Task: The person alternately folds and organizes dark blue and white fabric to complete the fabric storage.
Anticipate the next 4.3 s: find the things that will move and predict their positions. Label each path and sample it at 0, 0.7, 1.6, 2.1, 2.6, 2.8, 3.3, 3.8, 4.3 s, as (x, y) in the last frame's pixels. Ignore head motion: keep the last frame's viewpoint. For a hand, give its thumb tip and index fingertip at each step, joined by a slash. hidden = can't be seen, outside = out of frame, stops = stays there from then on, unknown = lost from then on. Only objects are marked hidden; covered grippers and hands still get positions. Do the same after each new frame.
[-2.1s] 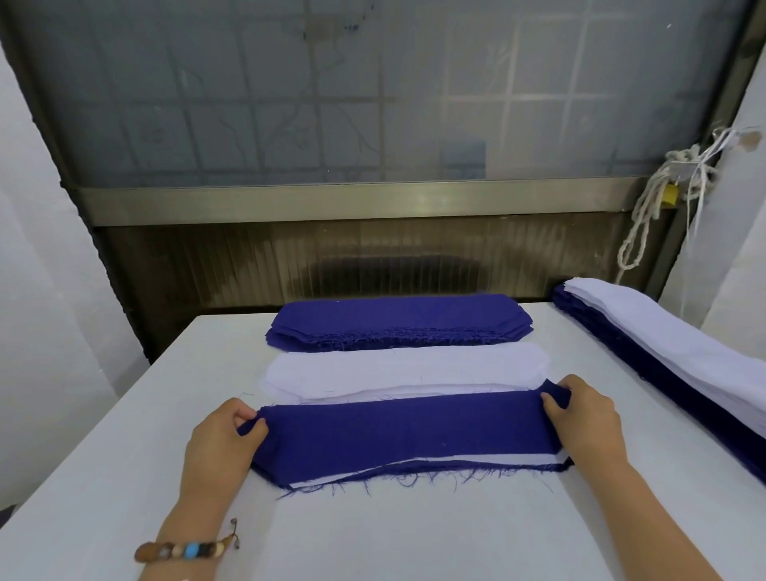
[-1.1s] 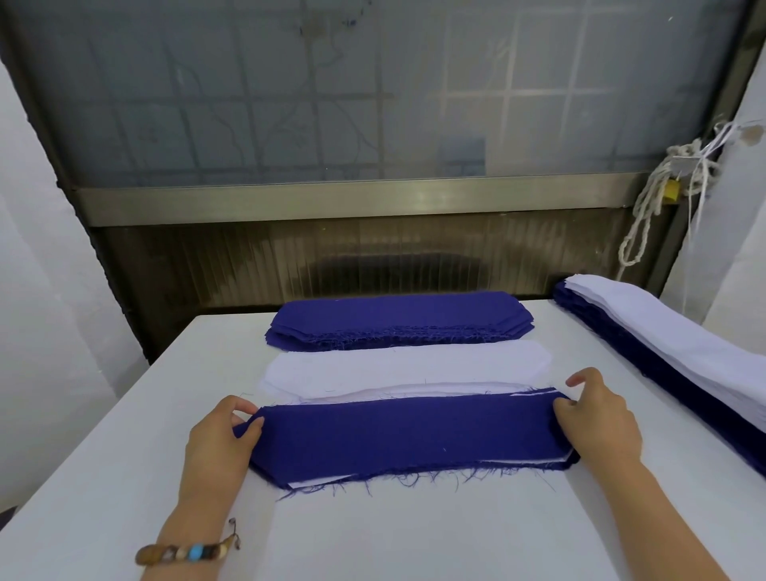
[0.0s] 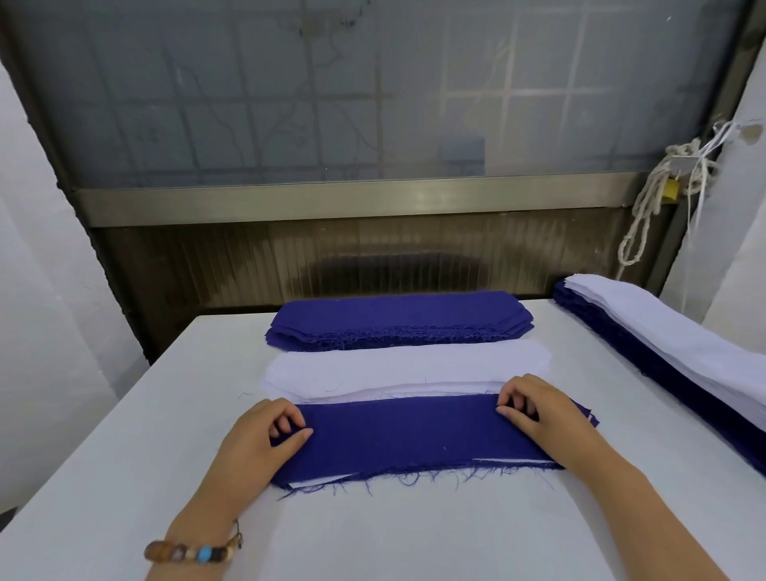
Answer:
left hand: (306, 434)/(302, 432) (341, 343)/(341, 335) (379, 301)/(371, 290) (380, 301)/(378, 294) (383, 303)/(378, 300) (383, 304)/(380, 305) (374, 301)/(372, 294) (308, 304)/(299, 309) (306, 307)/(293, 308)
right hand: (500, 412)/(502, 411) (461, 343)/(456, 341) (390, 303)/(396, 287) (392, 304)/(398, 298) (397, 301)/(400, 297) (397, 302)/(397, 298) (395, 301)/(389, 293) (478, 299)/(483, 292) (491, 299)/(502, 300)

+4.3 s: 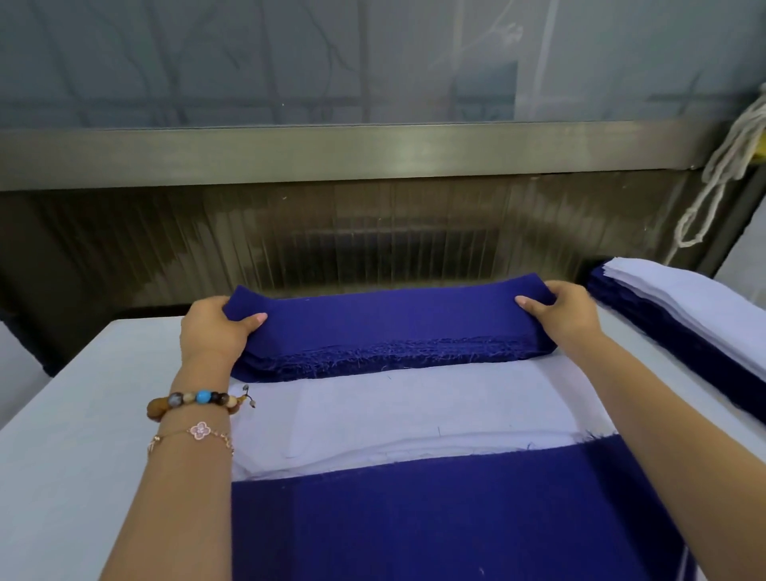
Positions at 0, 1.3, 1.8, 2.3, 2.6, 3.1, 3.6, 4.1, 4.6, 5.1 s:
dark blue fabric piece: (393, 317) (425, 478) (447, 546) (433, 548) (425, 540) (426, 538) (424, 540) (428, 551) stops
left hand: (261, 309)/(244, 311) (209, 463)/(196, 461) (215, 510)/(214, 497) (163, 508)/(185, 505) (157, 515)/(172, 512) (162, 517)/(174, 502) (150, 528)/(163, 486) (224, 552)/(242, 560) (288, 450)/(274, 477) (383, 390)/(388, 371)
right hand: (517, 295)/(529, 295) (640, 419)/(635, 420) (669, 451)/(659, 466) (658, 449)/(663, 471) (643, 463)/(652, 475) (652, 460)/(673, 476) (665, 468)/(652, 463) (636, 484)/(587, 496) (554, 418)/(536, 445) (402, 383)/(391, 373)

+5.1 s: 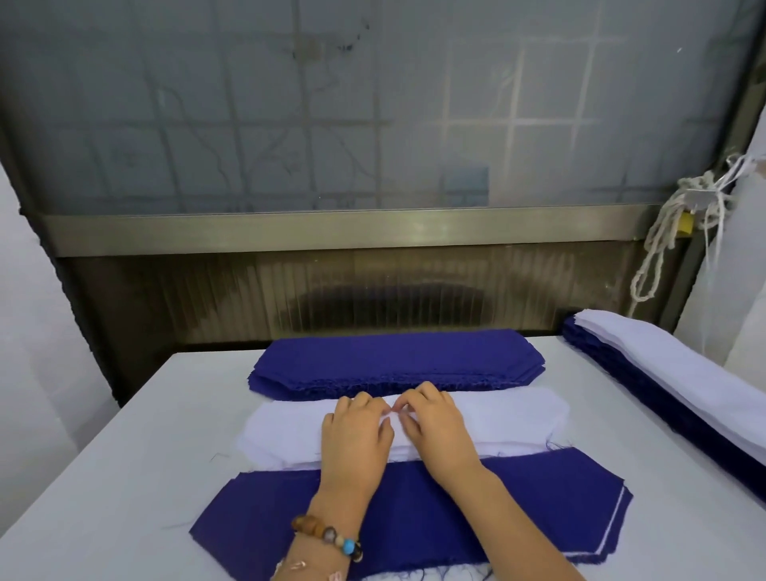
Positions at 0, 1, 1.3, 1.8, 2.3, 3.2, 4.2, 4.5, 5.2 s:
left hand: (387, 407)/(391, 394) (387, 406)/(386, 390) (390, 406)/(380, 407) (389, 411)/(383, 408) (391, 411)/(391, 402) (350, 394)/(341, 398) (319, 398)/(311, 403) (311, 398)/(307, 393) (265, 395)/(269, 413)
right hand: (401, 404)/(394, 397) (404, 406)/(400, 404) (404, 406)/(405, 402) (403, 404)/(398, 386) (404, 404)/(395, 378) (409, 401)/(410, 392) (438, 393)/(439, 387) (504, 392)/(499, 387) (549, 383)/(561, 380)

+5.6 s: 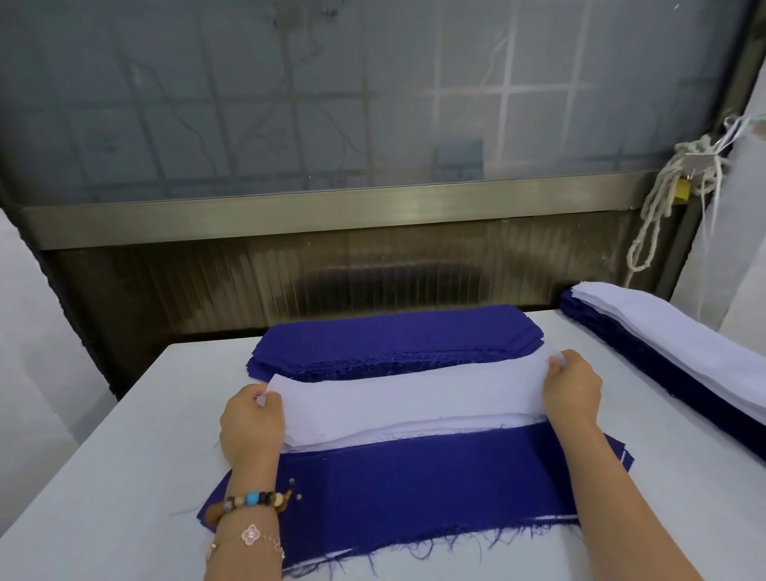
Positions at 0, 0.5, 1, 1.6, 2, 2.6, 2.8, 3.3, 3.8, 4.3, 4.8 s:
white fabric piece: (413, 397) (415, 397) (411, 402) (411, 464) (413, 466) (418, 484) stops
left hand: (263, 392)/(267, 394) (276, 384)/(281, 403) (252, 386)/(252, 398) (249, 471)/(234, 477) (254, 461)/(245, 473) (256, 456)/(242, 478) (249, 465)/(235, 480) (253, 463)/(238, 470) (239, 460)/(238, 465) (304, 434)/(305, 456) (298, 408)/(303, 396)
right hand: (560, 358)/(557, 364) (548, 365)/(547, 360) (557, 369)/(567, 377) (560, 412)/(575, 426) (550, 413)/(562, 420) (558, 423)/(575, 432) (559, 426)/(579, 428) (559, 429)/(581, 429) (558, 432)/(572, 427) (514, 415)/(526, 430) (503, 378)/(506, 381)

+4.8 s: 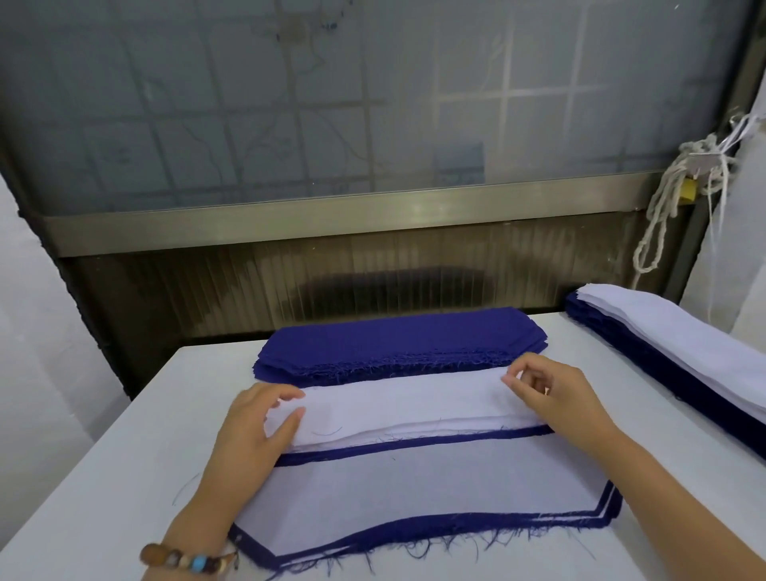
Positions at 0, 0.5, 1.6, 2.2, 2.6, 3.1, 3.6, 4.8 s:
white fabric piece: (410, 399) (410, 399) (411, 401) (407, 395) (408, 399) (414, 400) (413, 390) (425, 470)
left hand: (300, 408)/(305, 396) (293, 409)/(293, 388) (295, 412)/(299, 395) (281, 398)/(289, 397) (277, 405)/(286, 402) (285, 402)/(288, 402) (266, 390)/(272, 384) (270, 471)/(274, 466)
right hand: (503, 379)/(506, 383) (495, 391)/(485, 381) (485, 379)/(477, 368) (489, 380)/(469, 353) (488, 383)/(486, 368) (536, 374)/(541, 364) (544, 351)/(540, 351) (575, 431)/(571, 427)

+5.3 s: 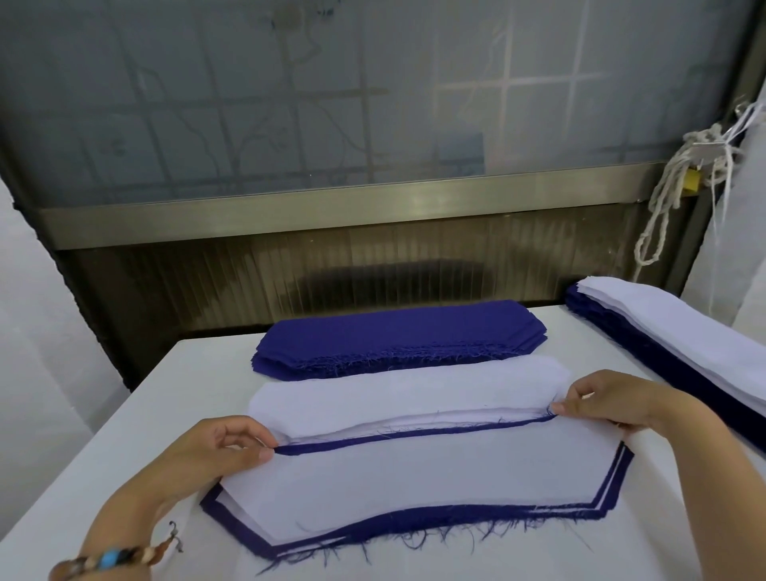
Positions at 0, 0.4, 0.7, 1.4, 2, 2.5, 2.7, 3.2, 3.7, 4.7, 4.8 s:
left hand: (271, 456)/(274, 450) (264, 467)/(273, 446) (262, 464)/(271, 447) (276, 429)/(287, 440) (303, 398)/(306, 414) (361, 338)/(367, 334) (364, 325)/(364, 318) (375, 313)/(365, 307) (372, 316)/(365, 312) stops
right hand: (550, 405)/(574, 418) (555, 419)/(575, 423) (554, 416)/(571, 415) (525, 410)/(544, 419) (487, 368)/(491, 381) (440, 331)/(433, 331) (429, 328)/(425, 319) (418, 318)/(417, 306) (419, 316)/(412, 299) (422, 310)/(424, 312) (425, 315)/(428, 311)

